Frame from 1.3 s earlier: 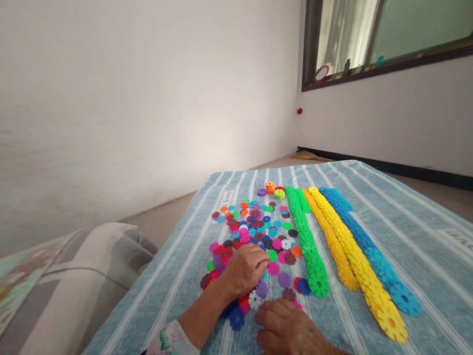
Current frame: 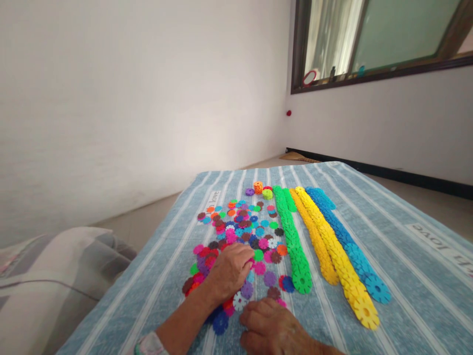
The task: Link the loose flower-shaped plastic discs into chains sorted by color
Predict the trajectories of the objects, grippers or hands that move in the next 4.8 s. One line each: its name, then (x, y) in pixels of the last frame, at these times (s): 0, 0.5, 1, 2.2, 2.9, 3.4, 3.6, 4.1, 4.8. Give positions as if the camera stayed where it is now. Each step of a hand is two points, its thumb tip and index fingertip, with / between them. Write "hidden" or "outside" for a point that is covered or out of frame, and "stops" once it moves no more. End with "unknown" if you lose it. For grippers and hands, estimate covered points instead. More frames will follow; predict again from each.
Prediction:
green flower disc: (259, 255) (259, 255) (259, 255) (261, 257) (262, 262) (262, 266) (265, 271) (269, 279) (296, 210)
left hand: (251, 261)/(257, 262) (251, 261)/(257, 258) (252, 261)/(257, 262) (260, 261)/(262, 260) (250, 250)/(257, 253) (257, 257)/(269, 255) (261, 262)/(271, 257) (264, 274)/(274, 266) (257, 274)/(266, 277)
right hand: (237, 347)/(249, 349) (237, 350)/(249, 348) (238, 351)/(250, 349) (240, 353)/(251, 352) (235, 346)/(247, 338) (268, 288)/(262, 270) (268, 283)/(264, 264) (268, 282)/(268, 286) (301, 210)/(297, 210)

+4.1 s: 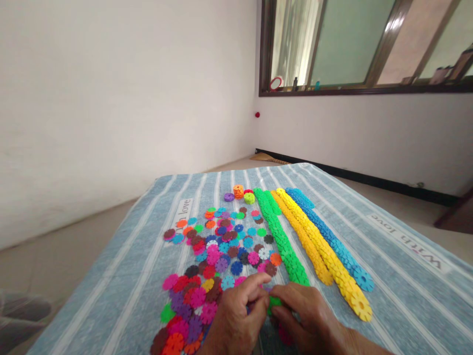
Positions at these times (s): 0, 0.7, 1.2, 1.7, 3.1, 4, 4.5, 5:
green flower disc: (274, 303) (284, 215) (278, 211) hidden hidden hidden hidden hidden
green flower disc: (262, 232) (262, 232) (262, 232) (262, 232) (280, 214) hidden hidden hidden
left hand: (266, 298)/(275, 284) (258, 299)/(268, 300) (261, 304)/(266, 311) (262, 305)/(268, 307) (261, 302)/(268, 307) (263, 305)/(268, 309) stops
right hand: (275, 308)/(273, 312) (289, 215)/(285, 214) (276, 214)/(278, 210) (264, 227)/(265, 225) (277, 212)/(280, 210) (253, 230)/(251, 230) (236, 242)/(238, 235) (242, 241)/(232, 236)

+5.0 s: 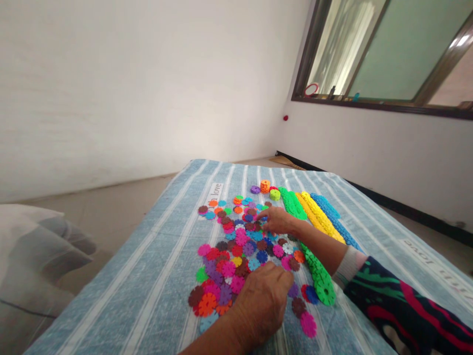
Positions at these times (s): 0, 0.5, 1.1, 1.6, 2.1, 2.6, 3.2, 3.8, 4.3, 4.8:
green flower disc: hidden hidden (262, 226) (271, 209) hidden hidden hidden hidden hidden hidden
green flower disc: (264, 208) (264, 208) (264, 208) (264, 208) (264, 208) (264, 208) (266, 206) (304, 214) hidden hidden
right hand: (265, 229)/(255, 223) (258, 231)/(255, 228) (257, 226)/(262, 227) (272, 209)/(276, 211) (263, 209)/(266, 209) (262, 209)/(264, 206) (265, 206)/(268, 203) (301, 214)/(302, 213) (303, 210)/(305, 208) (277, 224)/(275, 225)

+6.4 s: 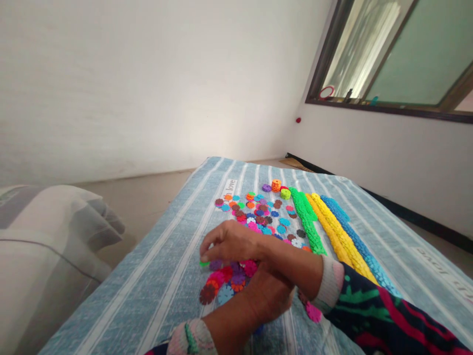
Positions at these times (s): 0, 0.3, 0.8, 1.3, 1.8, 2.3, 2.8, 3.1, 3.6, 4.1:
green flower disc: (205, 263) (243, 224) (315, 215) (314, 217) hidden hidden hidden hidden hidden hidden
green flower disc: hidden hidden hidden hidden hidden hidden hidden (254, 243) (266, 234) (315, 215)
left hand: (292, 283)/(305, 276) (287, 281)/(297, 277) (289, 276)/(294, 281) stops
right hand: (204, 260)/(203, 261) (241, 221)/(244, 224) (311, 210)/(315, 214) (309, 213)/(312, 213) (296, 216)/(293, 219) (264, 240)/(257, 235) (255, 245)/(251, 238) (257, 250)/(251, 241) (269, 233)/(273, 234) (315, 213)/(319, 216)

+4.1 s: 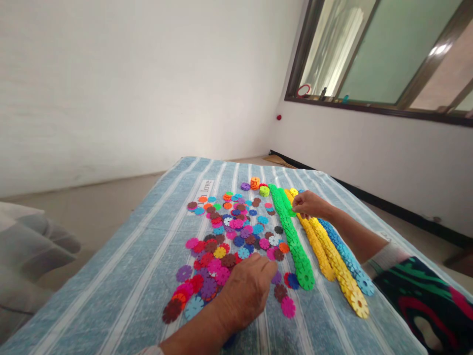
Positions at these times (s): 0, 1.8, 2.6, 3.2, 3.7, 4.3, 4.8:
left hand: (266, 279)/(272, 283) (281, 312)/(286, 304) (283, 306)/(284, 302) (277, 306)/(286, 297) (280, 298)/(290, 292) (277, 283)/(281, 281) (234, 251)/(238, 251)
right hand: (292, 211)/(295, 213) (222, 253)/(211, 254) (250, 236)/(247, 235) (260, 269)/(258, 277) (286, 305)/(273, 287) (288, 305)/(274, 291) (288, 311)/(274, 301)

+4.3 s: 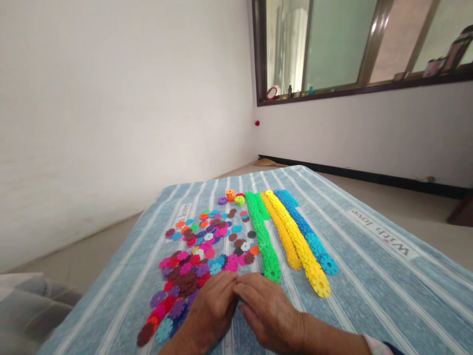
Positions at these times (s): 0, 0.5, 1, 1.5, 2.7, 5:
light blue flower disc: (215, 266) (215, 266) (215, 266) (215, 266) (222, 265) (299, 204)
left hand: (238, 291)/(244, 288) (205, 270)/(211, 268) (209, 275)/(214, 270) (212, 270)/(215, 275) (216, 273)/(220, 276) unknown
right hand: (245, 309)/(230, 300) (247, 314)/(231, 309) (246, 315)/(231, 312) (246, 315)/(235, 320) (246, 315)/(243, 328) (297, 205)/(299, 203)

